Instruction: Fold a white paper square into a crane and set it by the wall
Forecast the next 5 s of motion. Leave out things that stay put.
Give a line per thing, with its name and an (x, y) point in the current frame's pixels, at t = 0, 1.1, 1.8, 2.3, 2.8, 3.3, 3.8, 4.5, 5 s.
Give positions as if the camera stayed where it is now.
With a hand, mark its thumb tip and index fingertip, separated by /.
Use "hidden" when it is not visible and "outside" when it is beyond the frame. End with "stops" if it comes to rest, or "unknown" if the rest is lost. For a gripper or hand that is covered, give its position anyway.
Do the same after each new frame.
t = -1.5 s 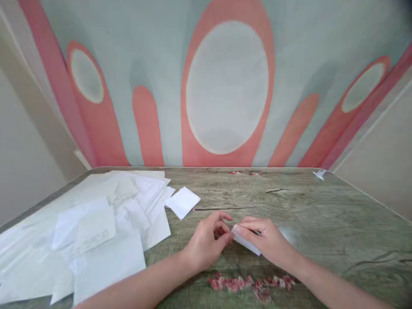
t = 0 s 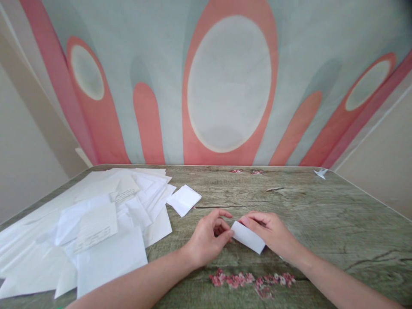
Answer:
small white paper square: (248, 237) (231, 225) (227, 222) (229, 220) (233, 216) (235, 216) stops
left hand: (234, 234)/(232, 219) (221, 210)/(220, 217) (218, 207)/(215, 213) (217, 206)/(217, 214) (219, 209)/(223, 206) (221, 210)/(225, 209) (224, 213)/(228, 226) (224, 212)/(227, 227) (222, 212)/(223, 223)
right hand: (243, 221)/(239, 229) (246, 220)/(248, 229) (246, 231)/(239, 218) (250, 229)/(241, 222) (249, 223)/(243, 215) (248, 221)/(242, 215) (249, 219)/(249, 229) (249, 218)/(251, 232) (248, 220)/(252, 236)

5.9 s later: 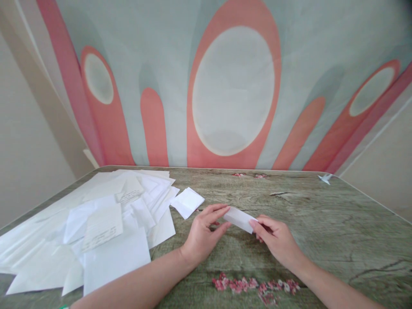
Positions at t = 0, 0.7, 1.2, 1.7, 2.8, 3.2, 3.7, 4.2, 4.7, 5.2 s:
small white paper square: (240, 220) (242, 217) (239, 224) (241, 227) (239, 240) (238, 233) (240, 232) (246, 235) (243, 235) (240, 233)
left hand: (229, 222)/(232, 209) (226, 223)/(233, 210) (230, 230)/(228, 229) (234, 233)/(234, 229) unknown
right hand: (252, 222)/(256, 237) (253, 220)/(255, 233) (256, 235)/(255, 210) (253, 240)/(246, 231) (245, 260)/(241, 254) (247, 242)/(245, 249) (246, 230)/(251, 242) (245, 228)/(252, 239) (245, 230)/(246, 229) (249, 234)/(247, 237)

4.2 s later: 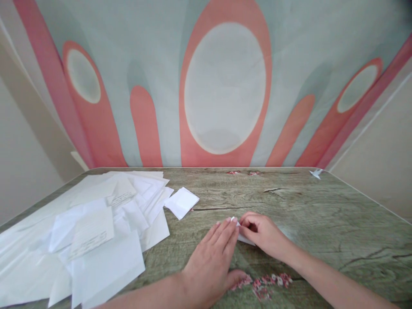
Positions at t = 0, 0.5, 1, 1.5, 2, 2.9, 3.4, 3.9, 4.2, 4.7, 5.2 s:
small white paper square: (240, 233) (238, 233) (235, 231) (235, 234) (233, 234) (232, 233) (231, 231) (231, 229) (231, 229) (235, 229) (236, 229)
left hand: (250, 278)/(243, 231) (246, 274)/(241, 233) (231, 255)/(241, 236) (227, 239)/(236, 236) (228, 244)/(235, 236) (229, 244)/(233, 236) (227, 240)/(230, 234) (224, 239)/(227, 230) (224, 238)/(227, 227) (229, 246)/(240, 231) (225, 243)/(238, 231)
right hand: (239, 226)/(246, 236) (239, 228)/(240, 226) (243, 231)/(242, 235) (243, 232)/(240, 236) (245, 232)/(240, 234) (244, 227)/(239, 228) (243, 225)/(239, 227) (243, 224)/(239, 226) (243, 224)/(239, 225) (243, 223)/(240, 226) (242, 217)/(235, 219)

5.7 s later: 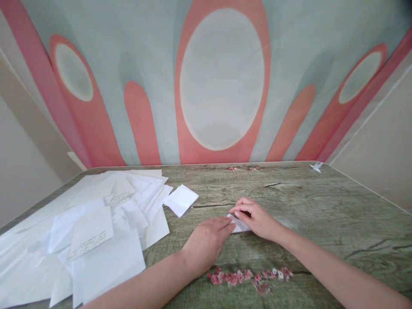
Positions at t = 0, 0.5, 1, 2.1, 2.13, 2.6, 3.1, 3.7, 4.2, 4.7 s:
left hand: (226, 238)/(238, 227) (226, 237)/(238, 227) (226, 235)/(238, 225) (232, 236)/(237, 226) (232, 237)/(237, 225) (235, 243)/(237, 225) (238, 253)/(236, 225) (241, 257)/(235, 226) (241, 257)/(236, 225) (244, 264)/(238, 232)
right hand: (236, 212)/(230, 215) (236, 213)/(230, 215) (236, 214)/(229, 215) (246, 249)/(235, 229) (246, 249)/(235, 228) (246, 248)/(236, 229) (243, 250)/(235, 234) (251, 246)/(250, 232) (247, 245)/(239, 232) (241, 247)/(237, 234)

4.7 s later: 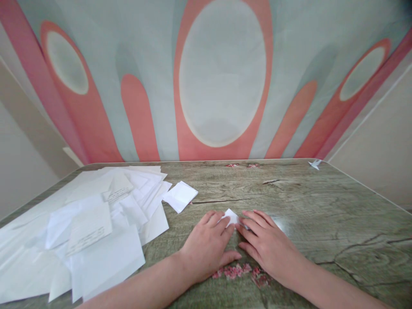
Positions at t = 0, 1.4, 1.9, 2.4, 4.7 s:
left hand: (243, 259)/(236, 228) (224, 246)/(216, 235) (227, 232)/(221, 217) (225, 231)/(223, 225) unknown
right hand: (240, 243)/(236, 230) (253, 237)/(250, 233) (248, 232)/(244, 221) (245, 236)/(244, 236) (248, 231)/(239, 230)

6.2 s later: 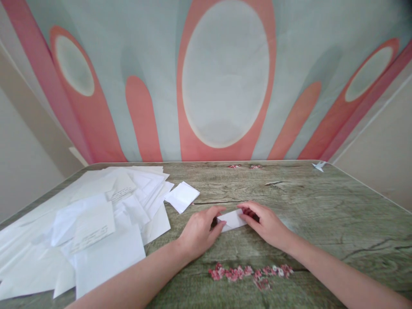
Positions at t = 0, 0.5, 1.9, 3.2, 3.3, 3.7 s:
left hand: (224, 224)/(227, 212) (234, 242)/(237, 231) (237, 251)/(226, 225) (223, 234)/(231, 221) (223, 234)/(230, 226) (222, 232)/(227, 230)
right hand: (243, 217)/(237, 210) (243, 218)/(236, 214) (252, 217)/(243, 210) (243, 238)/(240, 225) stops

